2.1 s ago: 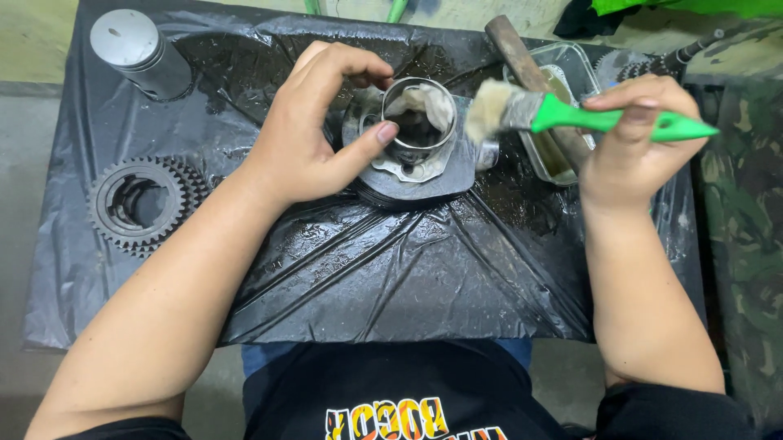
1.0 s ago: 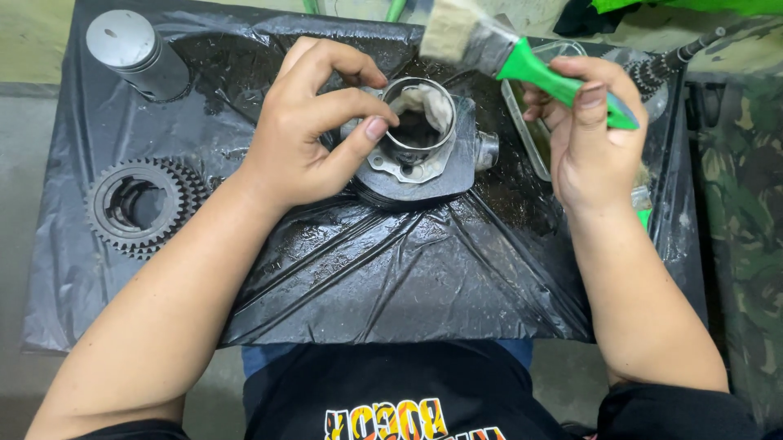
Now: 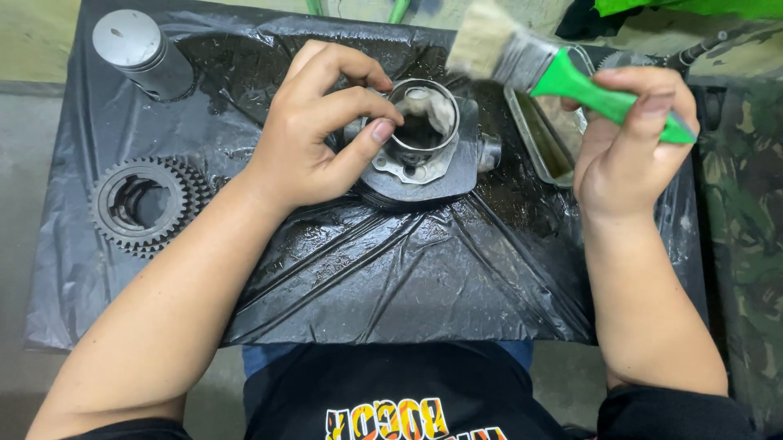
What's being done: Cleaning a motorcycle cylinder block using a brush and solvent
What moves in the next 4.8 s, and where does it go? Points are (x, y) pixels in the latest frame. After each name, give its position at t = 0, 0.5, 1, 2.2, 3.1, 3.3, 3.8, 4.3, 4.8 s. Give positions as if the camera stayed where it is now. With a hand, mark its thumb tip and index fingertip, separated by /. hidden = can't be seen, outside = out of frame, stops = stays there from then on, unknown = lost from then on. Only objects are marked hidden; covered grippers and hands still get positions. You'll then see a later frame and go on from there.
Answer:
green-handled paintbrush: (563, 77) (565, 89) (546, 113) (585, 96) (571, 99) (562, 91) (542, 128) (577, 114) (565, 119)
left hand: (387, 119)/(396, 118) (387, 120)/(396, 119) (393, 123)/(396, 120) (391, 122)/(395, 119) (359, 99)/(383, 102) (360, 99)/(384, 101) (343, 103)/(381, 92) (360, 104)/(382, 97) (384, 122)/(389, 80)
right hand: (664, 99)/(608, 87) (663, 86)/(602, 94) (660, 109)/(611, 107) (721, 92)/(636, 89) (649, 67)/(598, 96) (646, 83)/(593, 91) (589, 119)/(570, 123) (629, 94)/(611, 109) (626, 97)/(597, 113)

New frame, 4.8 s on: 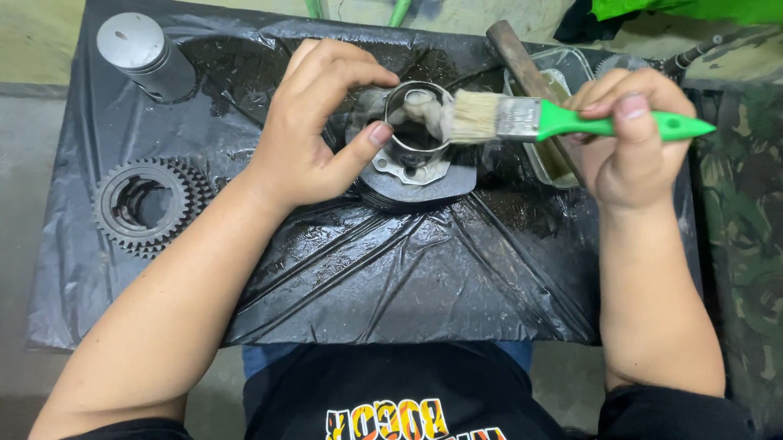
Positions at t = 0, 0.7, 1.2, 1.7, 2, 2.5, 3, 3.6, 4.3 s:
green-handled paintbrush: (563, 121) (540, 129) (548, 105) (564, 89) (528, 108) (567, 120) (540, 138) (523, 132) (518, 135)
left hand: (386, 123)/(391, 82) (387, 123)/(392, 83) (387, 120)/(392, 81) (391, 125)/(396, 84) (403, 141)/(399, 80) (398, 138)/(398, 81) (397, 138)/(400, 83) (401, 143)/(401, 84) (404, 147)/(405, 84)
right hand: (623, 99)/(595, 115) (603, 116)/(571, 125) (608, 124)/(574, 103) (615, 108)/(607, 82) (565, 133)/(561, 108) (649, 88)/(602, 117) (606, 137)/(571, 147) (585, 129)/(555, 140) (577, 124)/(551, 139)

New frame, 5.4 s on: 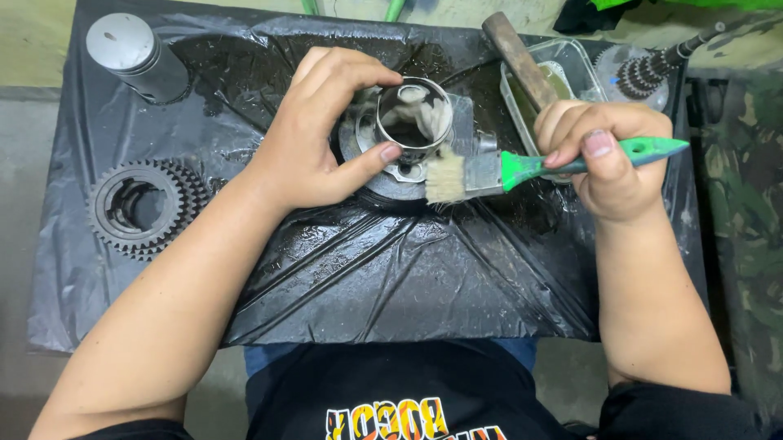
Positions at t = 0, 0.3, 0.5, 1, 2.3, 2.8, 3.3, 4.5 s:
green-handled paintbrush: (532, 166) (545, 131) (527, 172) (524, 178) (545, 138) (548, 131) (552, 141) (549, 148)
right hand: (587, 134)/(554, 165) (595, 109)/(568, 132) (578, 142)/(548, 169) (570, 157)/(540, 181) (595, 111)/(562, 144) (604, 104)/(570, 131) (610, 108)/(572, 139) (603, 109)/(570, 143)

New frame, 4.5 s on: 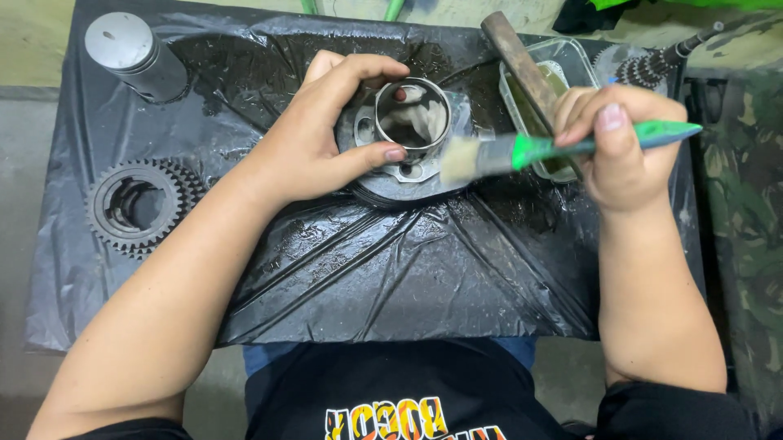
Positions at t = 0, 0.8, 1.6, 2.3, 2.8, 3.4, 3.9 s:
green-handled paintbrush: (548, 148) (537, 116) (563, 130) (573, 123) (592, 93) (561, 135) (530, 181)
left hand: (403, 153)/(402, 73) (410, 165)/(404, 77) (411, 168)/(402, 81) (406, 166)/(402, 77) (417, 170)/(396, 45) (415, 158)/(402, 68) (407, 156)/(404, 73)
right hand: (602, 109)/(569, 143) (575, 103)/(562, 128) (608, 71)/(569, 115) (662, 52)/(590, 108) (706, 50)/(624, 86) (618, 111)/(574, 142) (591, 161)/(543, 187)

